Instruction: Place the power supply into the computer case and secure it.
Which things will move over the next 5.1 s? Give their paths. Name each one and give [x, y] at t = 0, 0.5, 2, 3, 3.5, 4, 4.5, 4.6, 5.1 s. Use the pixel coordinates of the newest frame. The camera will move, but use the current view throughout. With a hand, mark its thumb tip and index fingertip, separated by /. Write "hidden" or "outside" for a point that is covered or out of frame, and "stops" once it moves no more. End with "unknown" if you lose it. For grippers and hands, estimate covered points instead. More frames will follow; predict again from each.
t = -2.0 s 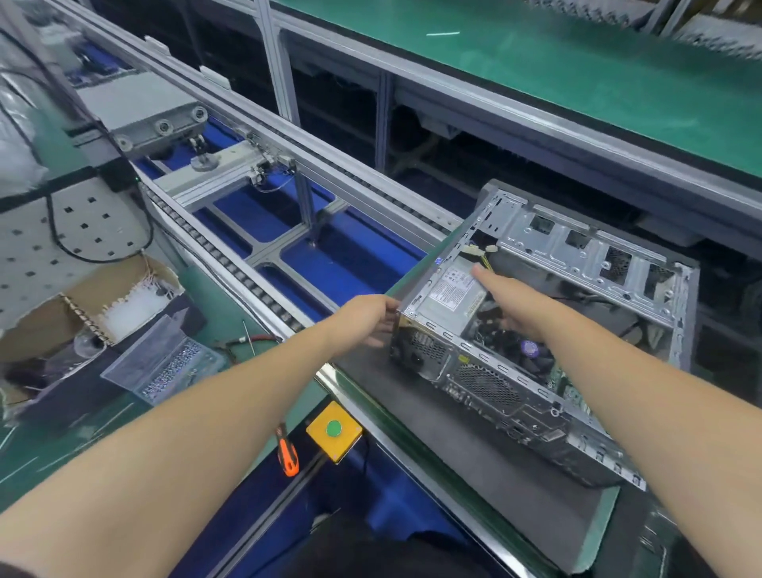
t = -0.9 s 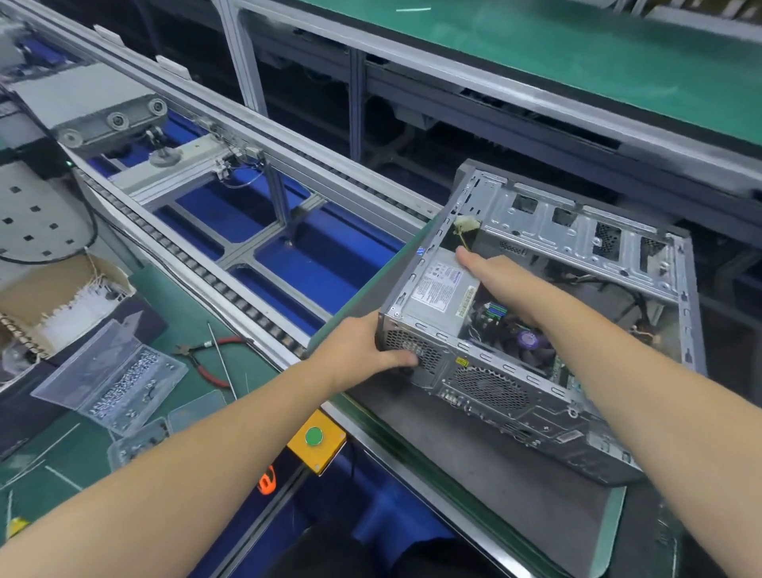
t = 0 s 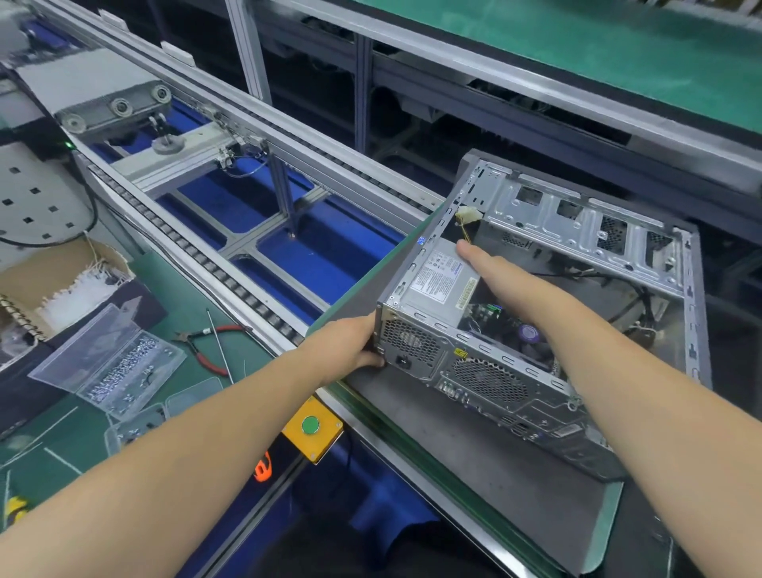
left hand: [386, 360]/[390, 333] [407, 343]/[411, 246] [562, 252]/[556, 266] [678, 355]/[679, 362] [705, 362]/[716, 373] [663, 275]/[661, 280] [139, 378]/[138, 377] [40, 417]/[37, 413] outside
right hand: [455, 243]/[443, 276] [462, 240]/[448, 263] [757, 257]/[740, 288] [639, 458]/[627, 444] [725, 378]/[733, 390] [679, 276]/[696, 291] [250, 364]/[251, 366] [210, 384]/[211, 392] [61, 532]/[74, 529]

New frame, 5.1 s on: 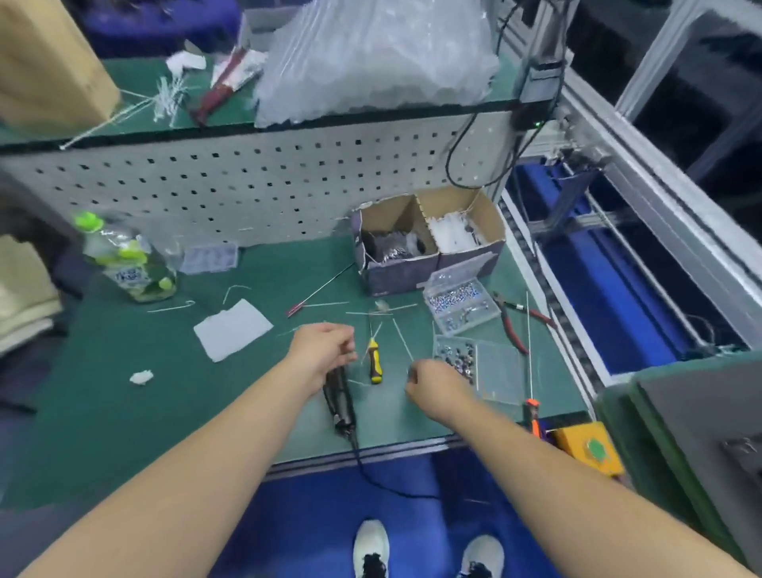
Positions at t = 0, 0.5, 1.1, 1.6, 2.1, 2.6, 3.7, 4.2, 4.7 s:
black corded electric screwdriver: [339, 399] [313, 367] [459, 280] outside hidden hidden outside outside outside
small screw: hidden hidden hidden [738, 237] outside outside outside outside outside
left hand: [351, 335]/[353, 337] [278, 355]/[283, 359] [419, 230]/[429, 235] [756, 216]/[751, 231] outside outside outside outside outside
right hand: [415, 384]/[414, 387] [317, 375]/[340, 369] [448, 322]/[465, 316] outside outside outside outside outside outside

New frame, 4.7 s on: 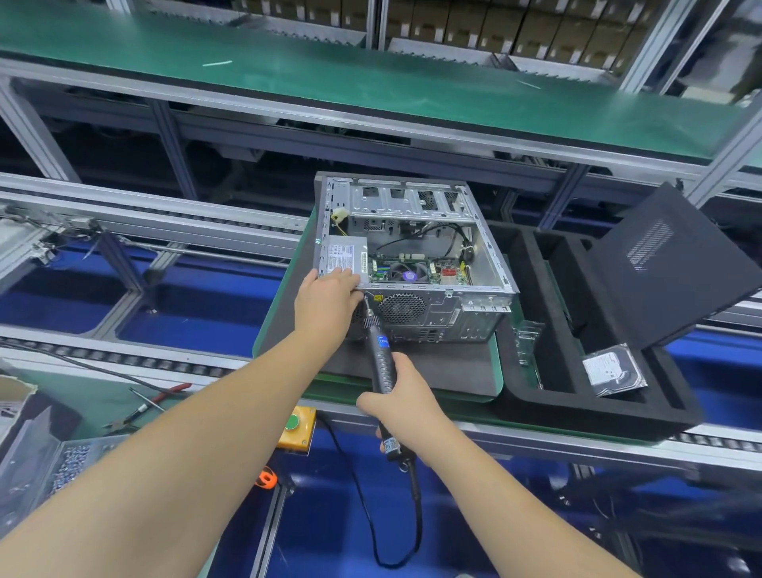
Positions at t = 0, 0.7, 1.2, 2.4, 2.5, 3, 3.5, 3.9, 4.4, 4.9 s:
black corded electric screwdriver: [383, 369] [382, 368] [378, 363] [365, 378] [366, 378] [379, 374] [377, 361] [373, 359] [499, 334] [572, 293]
left hand: [355, 286]/[352, 286] [353, 286]/[349, 294] [346, 282]/[350, 287] [341, 306]/[343, 331] [359, 313]/[362, 344] [391, 321]/[373, 344] [338, 300]/[348, 269] [339, 300]/[346, 277] [420, 287]/[426, 283] [532, 330]/[527, 334]
right hand: [364, 401]/[374, 371] [363, 398]/[375, 369] [363, 388]/[378, 359] [354, 365]/[353, 357] [357, 364]/[352, 358] [349, 411]/[373, 360] [356, 394]/[383, 343] [350, 398]/[387, 329] [478, 347]/[498, 320] [568, 302]/[569, 294]

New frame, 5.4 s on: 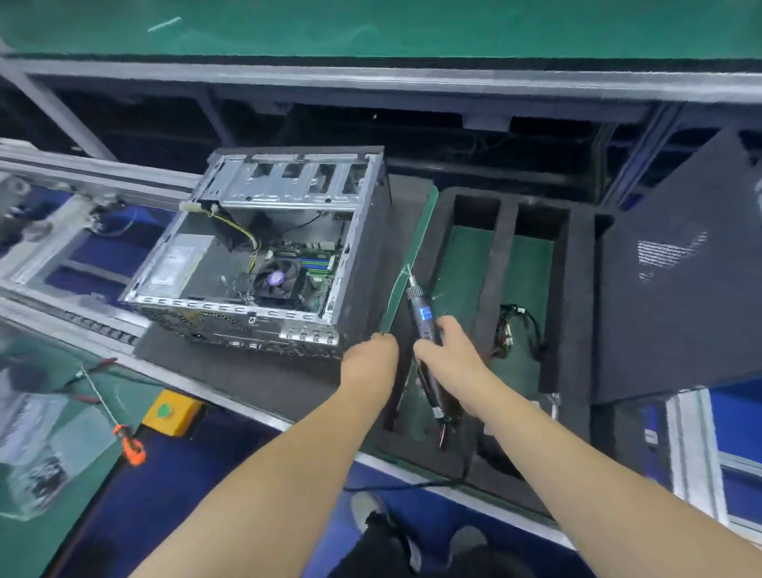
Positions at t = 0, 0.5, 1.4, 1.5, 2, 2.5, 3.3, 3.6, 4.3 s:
black corded electric screwdriver: [427, 336] [434, 328] [109, 340] [57, 365] outside [22, 390] [55, 414] [46, 408] [53, 400]
small screw: hidden hidden [53, 265] [12, 291] outside [33, 304] [69, 321] [57, 320] [63, 315]
left hand: [366, 366]/[377, 353] [385, 322]/[386, 321] [51, 275]/[71, 274] [1, 299]/[25, 299] outside [26, 288]/[40, 295] [127, 304]/[157, 279] [143, 304]/[163, 274] [143, 302]/[164, 275]
right hand: [418, 349]/[423, 338] [422, 342]/[423, 325] [96, 370]/[114, 347] [41, 395]/[61, 372] outside outside/[11, 364] [30, 445]/[71, 358] [24, 440]/[61, 351] [30, 433]/[67, 345]

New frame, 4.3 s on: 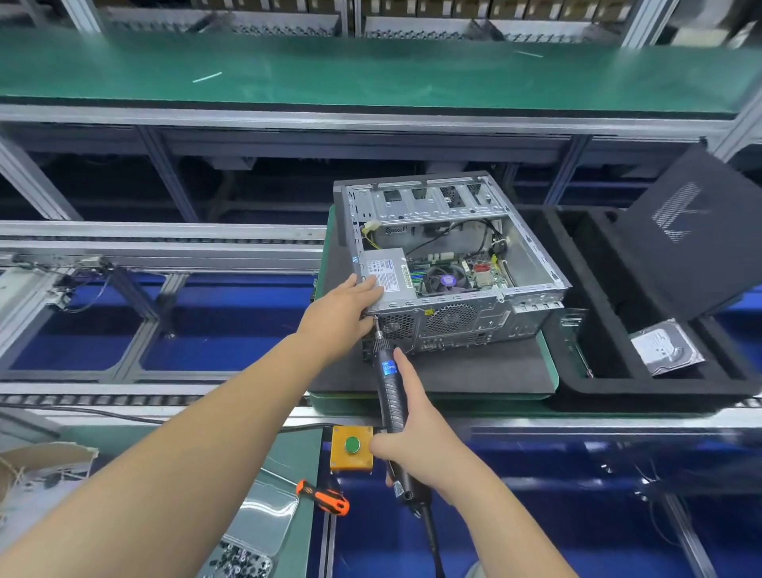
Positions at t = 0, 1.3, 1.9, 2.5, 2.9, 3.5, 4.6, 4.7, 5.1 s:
black corded electric screwdriver: [393, 403] [392, 397] [463, 381] [639, 290] [651, 301] [642, 298] hidden hidden [491, 352]
small screw: hidden hidden hidden hidden hidden hidden [517, 201] [501, 208] [375, 280]
left hand: [367, 314]/[383, 285] [353, 315]/[383, 288] [380, 289]/[386, 293] [594, 291]/[588, 295] [553, 322]/[545, 323] [539, 320]/[533, 314] [522, 196]/[514, 199] [511, 197]/[496, 204] [376, 269]/[378, 280]
right hand: [372, 448]/[389, 345] [373, 437]/[390, 338] [440, 413]/[457, 324] [630, 294]/[628, 252] [650, 305]/[629, 272] [644, 304]/[621, 270] unknown

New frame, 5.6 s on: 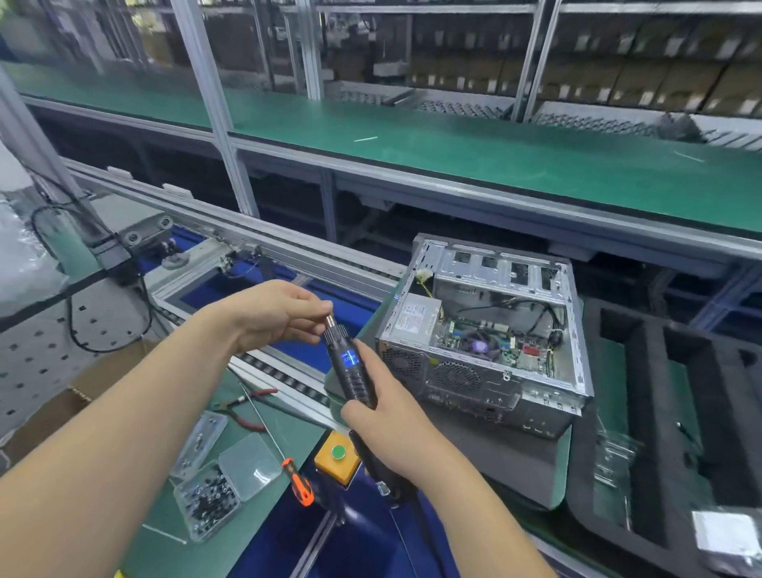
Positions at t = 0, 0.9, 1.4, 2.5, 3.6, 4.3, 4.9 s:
black corded electric screwdriver: [358, 389] [421, 370] [415, 386] [411, 352] [384, 377] [382, 377] [391, 395]
small screw: [327, 315] [349, 291] [324, 310] [353, 267] [341, 297] [344, 306] [356, 320]
left hand: [334, 309]/[331, 324] [353, 282]/[349, 295] [328, 300]/[312, 309] [354, 257]/[361, 259] [337, 293]/[341, 286] [341, 294]/[345, 301] [359, 308]/[359, 315]
right hand: [345, 405]/[345, 334] [415, 397]/[396, 320] [411, 414]/[390, 332] [396, 370]/[390, 298] [373, 390]/[373, 323] [369, 395]/[372, 322] [366, 449]/[385, 328]

